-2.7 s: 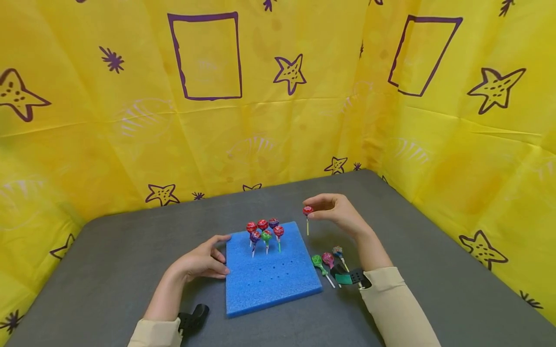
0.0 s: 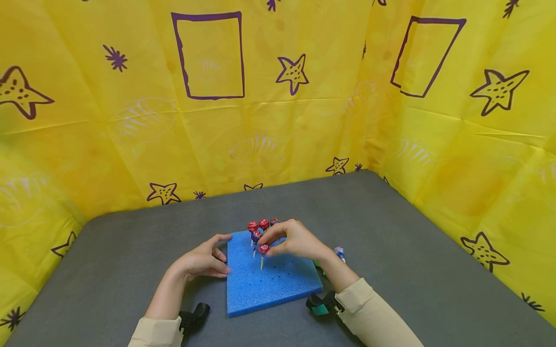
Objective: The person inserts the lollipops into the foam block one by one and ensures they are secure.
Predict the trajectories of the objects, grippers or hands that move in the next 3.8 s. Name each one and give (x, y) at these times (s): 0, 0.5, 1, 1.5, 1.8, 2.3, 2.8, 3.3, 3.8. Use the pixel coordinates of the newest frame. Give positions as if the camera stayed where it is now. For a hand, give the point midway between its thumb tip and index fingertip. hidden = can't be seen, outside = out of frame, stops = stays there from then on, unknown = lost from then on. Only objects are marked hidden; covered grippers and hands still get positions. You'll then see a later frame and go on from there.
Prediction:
right hand: (258, 252) (257, 254) (261, 247) (273, 233) (283, 226) (298, 225) (317, 227) (331, 246) (334, 252)

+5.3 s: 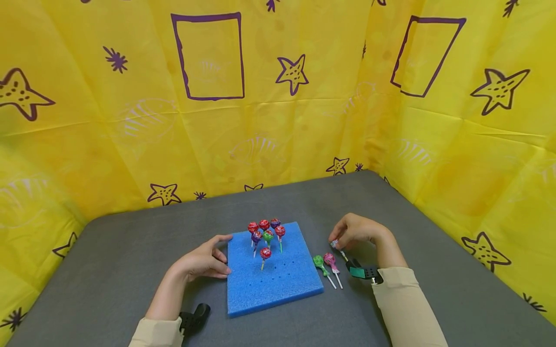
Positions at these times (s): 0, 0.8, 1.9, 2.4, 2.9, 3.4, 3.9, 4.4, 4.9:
light blue and white lollipop: (335, 246) (330, 235) (314, 225) (308, 223) (295, 232) (286, 239) (282, 244) (279, 246) (277, 249)
right hand: (332, 247) (325, 235) (311, 225) (303, 224) (291, 231) (282, 239) (277, 244) (274, 248) (272, 249)

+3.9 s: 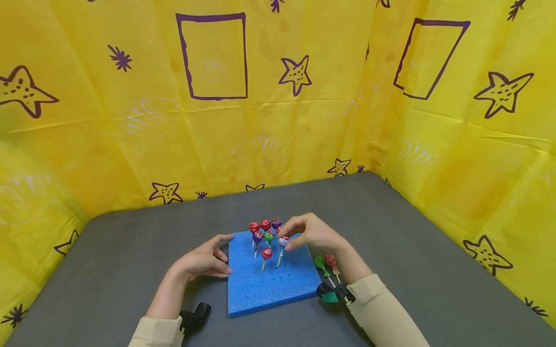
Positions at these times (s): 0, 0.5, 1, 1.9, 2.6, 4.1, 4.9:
light blue and white lollipop: (283, 244) (280, 247) (278, 249) stops
right hand: (278, 245) (275, 248) (273, 249) (270, 253) (273, 249) (319, 247) (325, 261)

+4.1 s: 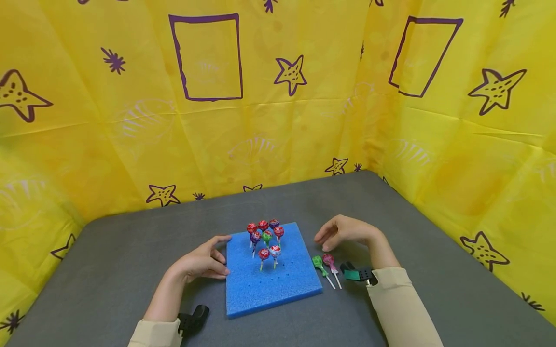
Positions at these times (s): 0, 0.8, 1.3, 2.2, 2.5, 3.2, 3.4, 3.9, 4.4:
pink lollipop: (328, 261) (329, 260) (328, 260) (325, 250) (323, 246) (318, 237) (317, 235) (313, 229) (305, 232)
right hand: (316, 246) (323, 261) (322, 261) (319, 251) (317, 246) (312, 237) (311, 235) (309, 230) (302, 232)

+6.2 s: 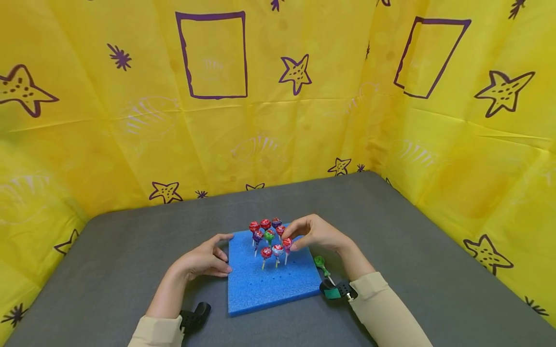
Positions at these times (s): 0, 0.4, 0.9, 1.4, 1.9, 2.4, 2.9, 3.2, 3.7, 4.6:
right hand: (283, 245) (282, 248) (281, 249) (283, 247) (292, 245) (302, 244) (312, 246) (314, 250) (315, 259) (315, 263)

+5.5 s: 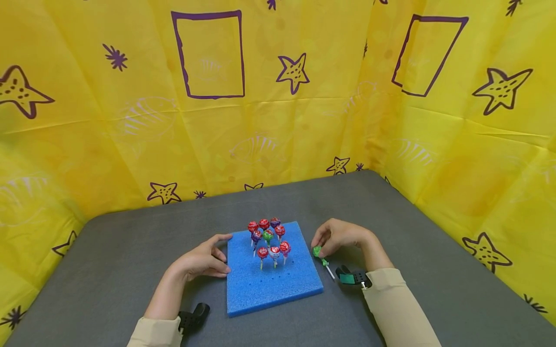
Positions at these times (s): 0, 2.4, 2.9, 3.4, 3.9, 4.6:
green lollipop: (318, 254) (300, 237) (296, 238) (293, 242) (293, 243) (294, 246)
right hand: (314, 255) (296, 238) (292, 239) (290, 242) (289, 243) (290, 247)

